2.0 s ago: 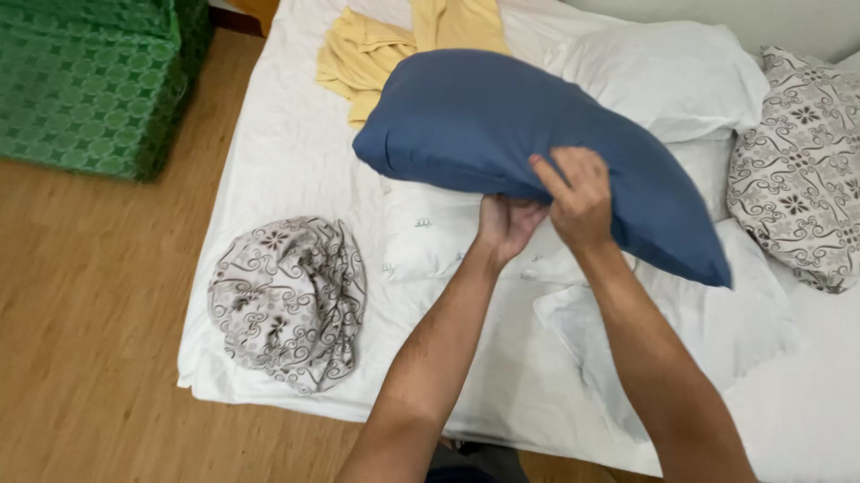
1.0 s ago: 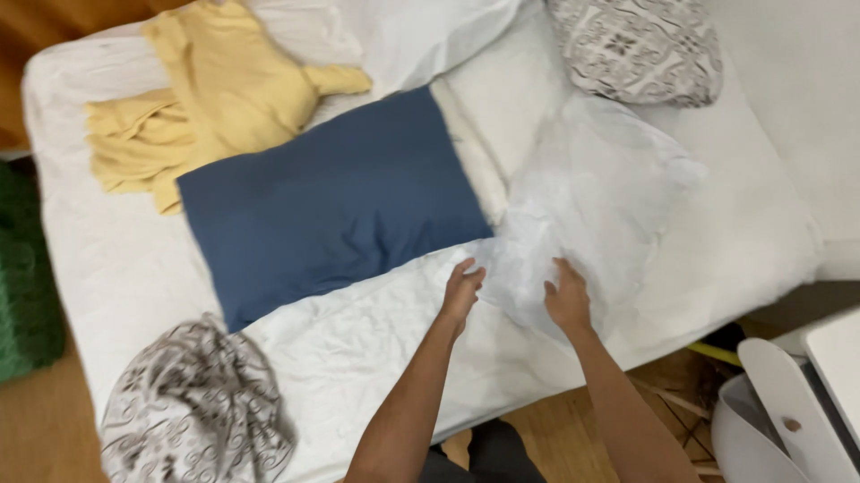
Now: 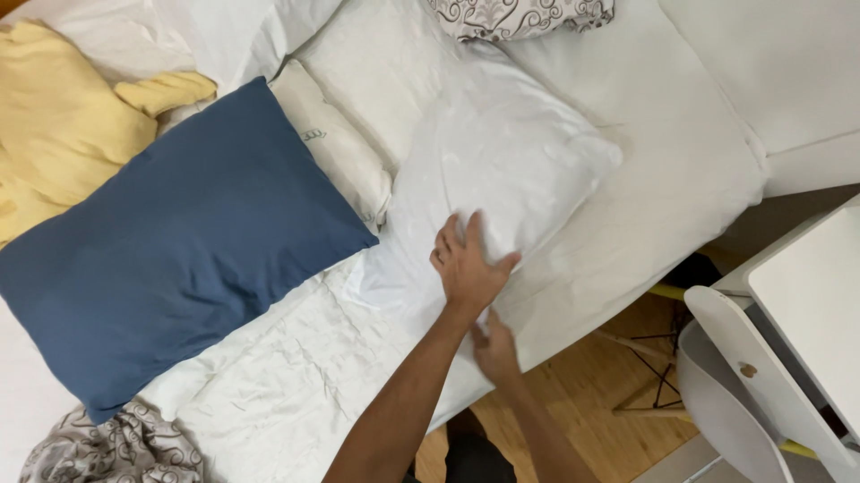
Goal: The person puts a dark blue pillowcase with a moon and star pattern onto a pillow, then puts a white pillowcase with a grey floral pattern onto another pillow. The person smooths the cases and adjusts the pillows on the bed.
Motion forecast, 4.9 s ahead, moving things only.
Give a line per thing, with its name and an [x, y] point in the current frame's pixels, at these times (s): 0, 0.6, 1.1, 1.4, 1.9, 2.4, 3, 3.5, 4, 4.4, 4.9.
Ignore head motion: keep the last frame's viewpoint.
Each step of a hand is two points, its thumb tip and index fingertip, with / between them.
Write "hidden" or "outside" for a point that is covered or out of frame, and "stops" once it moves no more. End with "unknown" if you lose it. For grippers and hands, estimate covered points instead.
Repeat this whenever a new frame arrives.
white pillowcase: [484, 188] [456, 246] [466, 248] [368, 285] outside outside [276, 420] outside outside outside outside
navy moon-and-star pillow: hidden hidden hidden [422, 249] outside outside outside outside outside [106, 471] outside
left hand: [517, 259]/[473, 215] [487, 265]/[494, 249] [390, 315]/[403, 286] [334, 373]/[249, 335] outside outside outside/[113, 476] outside outside outside outside
right hand: [473, 324]/[479, 300] [455, 350]/[453, 336] [525, 257]/[567, 203] [403, 290]/[404, 258] outside outside outside outside [235, 370]/[167, 333] [293, 312]/[284, 296] [199, 444]/[139, 420]

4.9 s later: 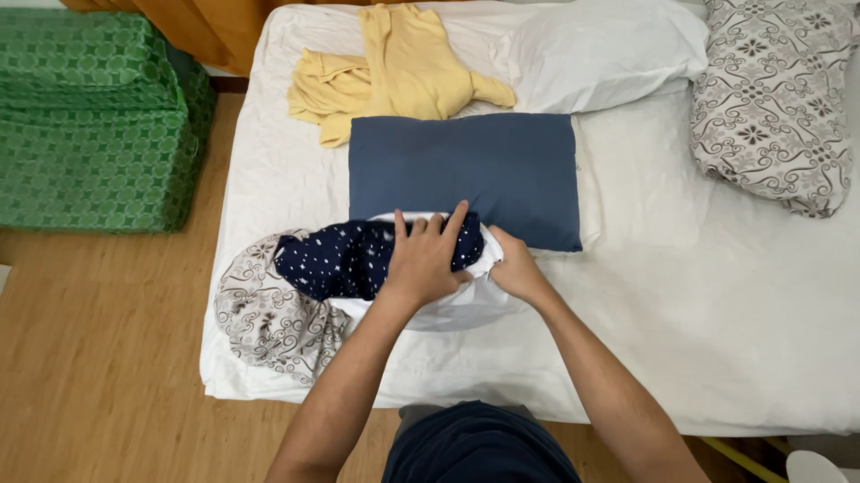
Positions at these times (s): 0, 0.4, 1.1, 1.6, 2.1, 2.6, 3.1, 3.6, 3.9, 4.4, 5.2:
white pillowcase: [450, 298] [453, 281] [490, 271] [494, 280] [497, 283] [491, 305] [515, 282] [512, 284] [512, 278] [533, 258] [525, 292]
navy moon-and-star pillow: [376, 258] [362, 247] [421, 215] [396, 261] [405, 262] [393, 276] [382, 277] [377, 303] [369, 266] [368, 262] [401, 316]
left hand: [469, 272]/[466, 201] [472, 227]/[461, 216] [424, 184]/[420, 174] [493, 209]/[489, 198] [416, 195]/[414, 183] [469, 230]/[459, 220] [455, 273]/[455, 255] [451, 270]/[470, 251] [418, 256]/[439, 237] [392, 251]/[402, 237] [459, 298]/[459, 282]
right hand: [492, 261]/[476, 225] [505, 265]/[494, 220] [540, 232]/[535, 235] [527, 270]/[531, 247] [552, 256]/[559, 268] [511, 267]/[508, 232] [516, 268]/[501, 257] [518, 288]/[523, 257] [549, 262]/[558, 256] [581, 220]/[583, 223] [539, 265]/[542, 268]

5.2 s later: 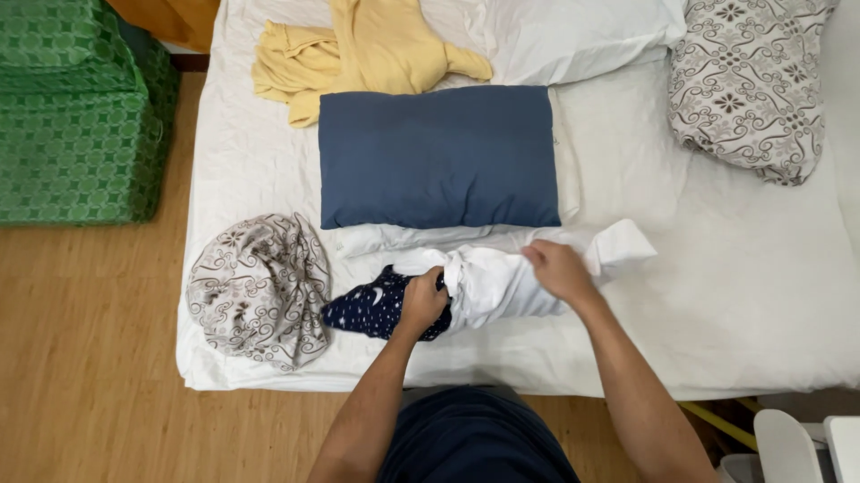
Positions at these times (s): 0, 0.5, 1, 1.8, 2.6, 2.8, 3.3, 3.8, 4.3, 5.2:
white pillowcase: [511, 278] [503, 271] [497, 221] [448, 248] [364, 218] [410, 235] [423, 263] [421, 267] [383, 265] [389, 262]
navy moon-and-star pillow: [386, 306] [380, 305] [356, 288] [321, 285] [473, 280] [499, 279] [555, 277] [548, 285] [534, 269] [538, 262]
left hand: [445, 286]/[444, 269] [442, 282]/[438, 263] [369, 241]/[367, 232] [402, 185]/[400, 159] [465, 272]/[419, 210] [413, 219]/[412, 187] [359, 243]/[344, 232] [424, 248]/[409, 204] [462, 248]/[469, 238] [440, 230]/[436, 226]
right hand: [524, 250]/[527, 253] [567, 235]/[576, 237] [651, 120]/[645, 123] [422, 176]/[413, 150] [487, 205]/[479, 198] [458, 199]/[452, 187] [498, 267]/[502, 232] [524, 269]/[543, 231] [506, 255]/[497, 215] [518, 237]/[510, 231]

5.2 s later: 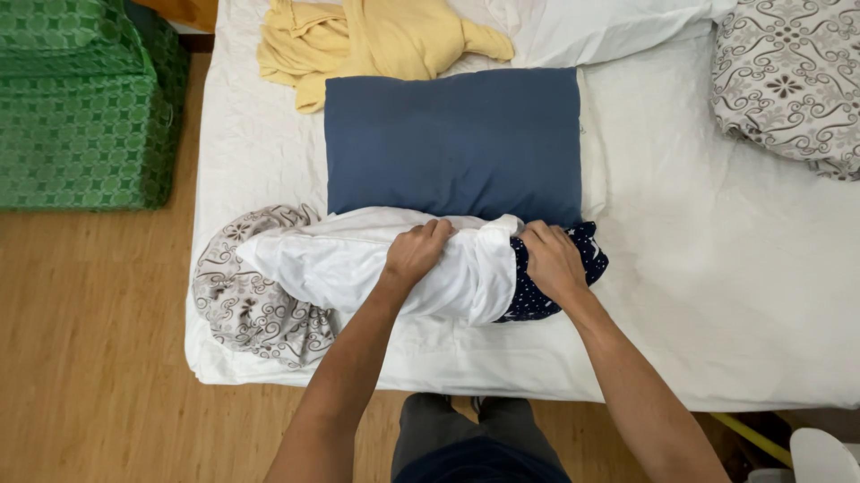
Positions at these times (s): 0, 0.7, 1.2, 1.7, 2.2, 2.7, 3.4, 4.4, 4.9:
white pillowcase: [390, 268] [403, 269] [392, 278] [417, 275] [421, 256] [419, 286] [408, 253] [411, 246] [420, 230]
navy moon-and-star pillow: [551, 272] [543, 253] [553, 261] [586, 263] [585, 264] [580, 285] [551, 257] [586, 255] [578, 235]
left hand: [445, 234]/[441, 230] [444, 247]/[434, 217] [447, 267]/[458, 248] [457, 258]/[447, 232] [455, 249]/[441, 210] [453, 237]/[467, 227] [491, 305]/[466, 271] [446, 236]/[449, 225] [472, 265]/[439, 229]
right hand: [530, 244]/[520, 238] [568, 234]/[560, 224] [500, 287]/[494, 254] [533, 261]/[514, 244] [559, 246]/[544, 228] [542, 227]/[537, 231] [501, 288]/[505, 251] [542, 203]/[530, 183] [565, 167]/[561, 155]

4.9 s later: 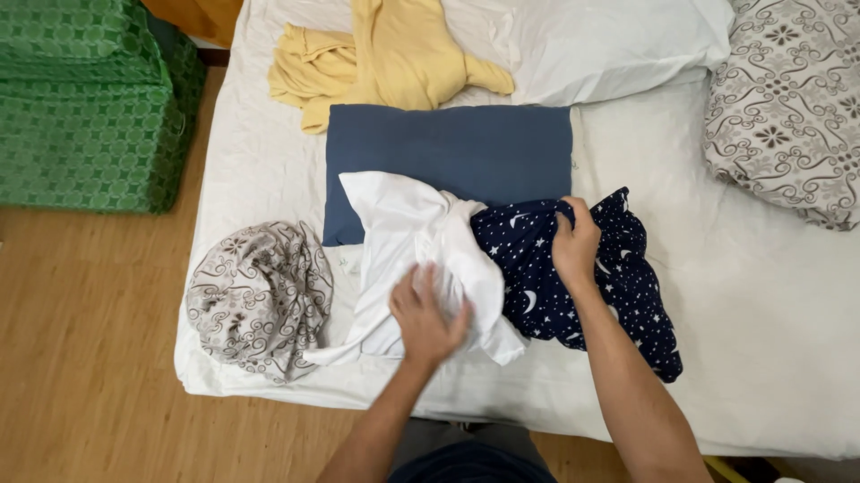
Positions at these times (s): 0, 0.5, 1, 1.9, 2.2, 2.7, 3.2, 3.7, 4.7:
white pillowcase: [417, 266] [406, 257] [408, 256] [428, 298] [427, 298] [428, 301] [457, 303] [461, 297] [456, 290]
navy moon-and-star pillow: [571, 279] [562, 279] [589, 272] [565, 314] [547, 314] [566, 307] [591, 307] stops
left hand: [466, 302]/[435, 266] [464, 304]/[476, 295] [487, 261]/[505, 246] [464, 281]/[476, 267] [409, 272]/[427, 257] [457, 285]/[472, 269] [455, 289]/[447, 262] [450, 277]/[428, 259] [463, 270]/[454, 267]
right hand: [560, 212]/[557, 200] [550, 211]/[549, 196] [547, 267]/[535, 247] [514, 261]/[504, 258] [538, 268]/[529, 264] [480, 300]/[480, 278] [517, 282]/[516, 274] [529, 284]/[529, 274] [534, 279]/[527, 276]

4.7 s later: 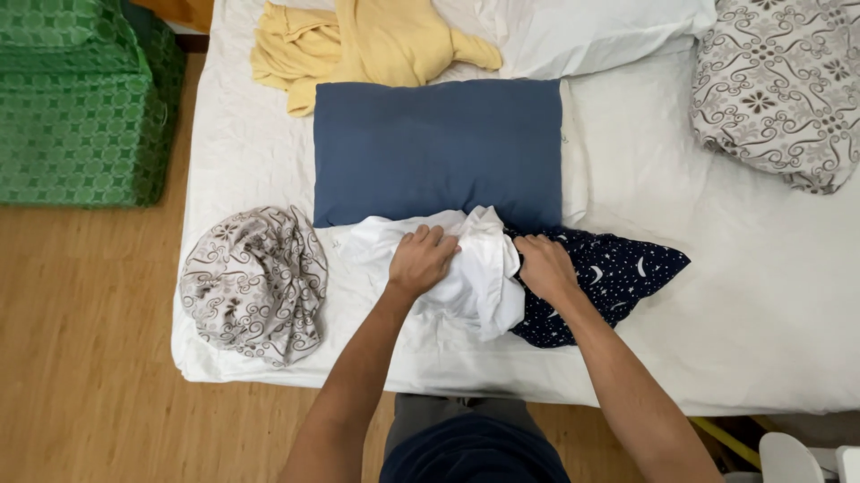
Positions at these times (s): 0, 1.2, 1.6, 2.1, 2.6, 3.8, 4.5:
white pillowcase: [450, 268] [448, 276] [425, 276] [423, 271] [412, 277] [389, 282] [379, 269]
navy moon-and-star pillow: [585, 282] [580, 291] [559, 291] [568, 281] [544, 280] [537, 270] [508, 263]
left hand: [457, 249]/[448, 246] [416, 243]/[420, 238] [376, 249]/[375, 238] [470, 264]/[466, 252] [401, 251]/[397, 247] [431, 308]/[438, 306] [393, 310]/[389, 291]
right hand: [527, 256]/[520, 253] [512, 267]/[505, 261] [534, 252]/[538, 256] [485, 285]/[490, 234] [547, 242]/[537, 215] [549, 280]/[579, 233] [559, 267]/[547, 247]

